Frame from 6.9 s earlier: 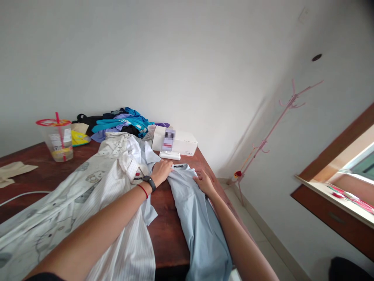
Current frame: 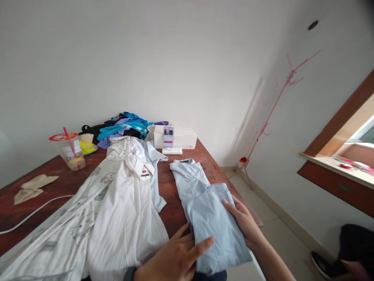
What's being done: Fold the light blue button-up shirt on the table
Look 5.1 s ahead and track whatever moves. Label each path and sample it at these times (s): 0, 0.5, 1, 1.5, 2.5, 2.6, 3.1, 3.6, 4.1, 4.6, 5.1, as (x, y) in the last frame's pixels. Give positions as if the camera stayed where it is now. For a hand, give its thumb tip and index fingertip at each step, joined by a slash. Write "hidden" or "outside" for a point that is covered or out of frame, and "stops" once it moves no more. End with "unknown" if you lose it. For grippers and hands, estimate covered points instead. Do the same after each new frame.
light blue shirt: (209, 215) (205, 210) (205, 210) (206, 210) (204, 208) (205, 215) (201, 222) (199, 200) (196, 199) (194, 196) (194, 195)
left hand: (191, 264)/(214, 238) (193, 264)/(209, 248) (182, 242)/(206, 217) (189, 236)/(216, 221) (198, 236)/(202, 212) (192, 246)/(203, 213) (180, 241)/(198, 220) (187, 199)/(181, 219) (193, 210)/(187, 198) (190, 207)/(170, 181) (205, 228)/(199, 204)
right hand: (223, 199)/(216, 195) (217, 200)/(214, 196) (217, 201)/(217, 193) (216, 204)/(215, 187) (219, 230)/(207, 210) (217, 234)/(206, 215) (215, 229)/(204, 218) (218, 202)/(215, 207) (210, 190)/(207, 198) (206, 186)/(205, 194) (206, 181)/(206, 188)

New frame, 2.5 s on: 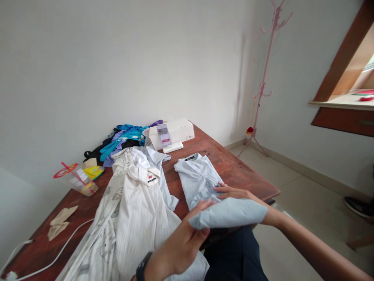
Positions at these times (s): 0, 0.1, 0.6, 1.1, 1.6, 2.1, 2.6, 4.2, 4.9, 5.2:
light blue shirt: (212, 197) (215, 203) (214, 210) (206, 190) (204, 190) (202, 187) (202, 185) (195, 187) (201, 187) (200, 187)
left hand: (210, 228)/(211, 202) (208, 237)/(211, 203) (198, 234)/(210, 209) (192, 194)/(193, 213) (201, 202)/(195, 191) (198, 200)/(175, 180) (217, 216)/(209, 192) (203, 190)/(205, 177) (200, 177)/(194, 164) (199, 180)/(194, 169)
right hand: (232, 214)/(217, 197) (231, 218)/(216, 203) (228, 214)/(216, 206) (225, 186)/(224, 191) (215, 177)/(216, 185) (211, 173)/(214, 181) (211, 168)/(214, 174) (193, 170)/(194, 170) (197, 166)/(194, 165) (193, 168)/(192, 166)

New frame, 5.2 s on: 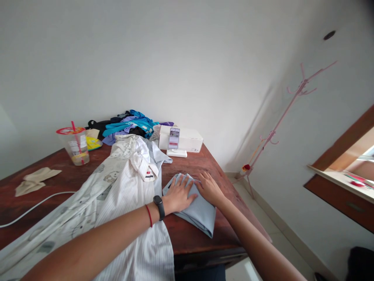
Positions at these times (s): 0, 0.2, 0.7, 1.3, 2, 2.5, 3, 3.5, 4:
left hand: (196, 195)/(194, 181) (194, 195)/(193, 181) (189, 191)/(191, 180) (186, 188)/(189, 178) stops
right hand: (195, 181)/(193, 178) (189, 189)/(187, 179) (191, 191)/(192, 180) (190, 189)/(191, 180) (187, 185)/(191, 176) stops

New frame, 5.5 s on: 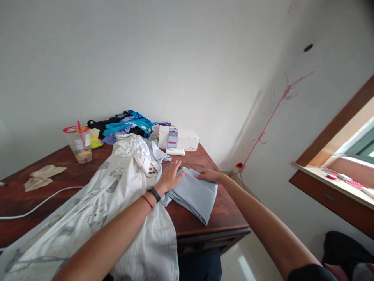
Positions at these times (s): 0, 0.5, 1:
light blue shirt: (193, 193) (200, 174) (202, 168)
left hand: (184, 172)/(181, 162) (179, 167)/(178, 164) (182, 173)/(182, 171)
right hand: (195, 177)/(193, 179) (202, 177)/(204, 168) (191, 176)/(196, 168)

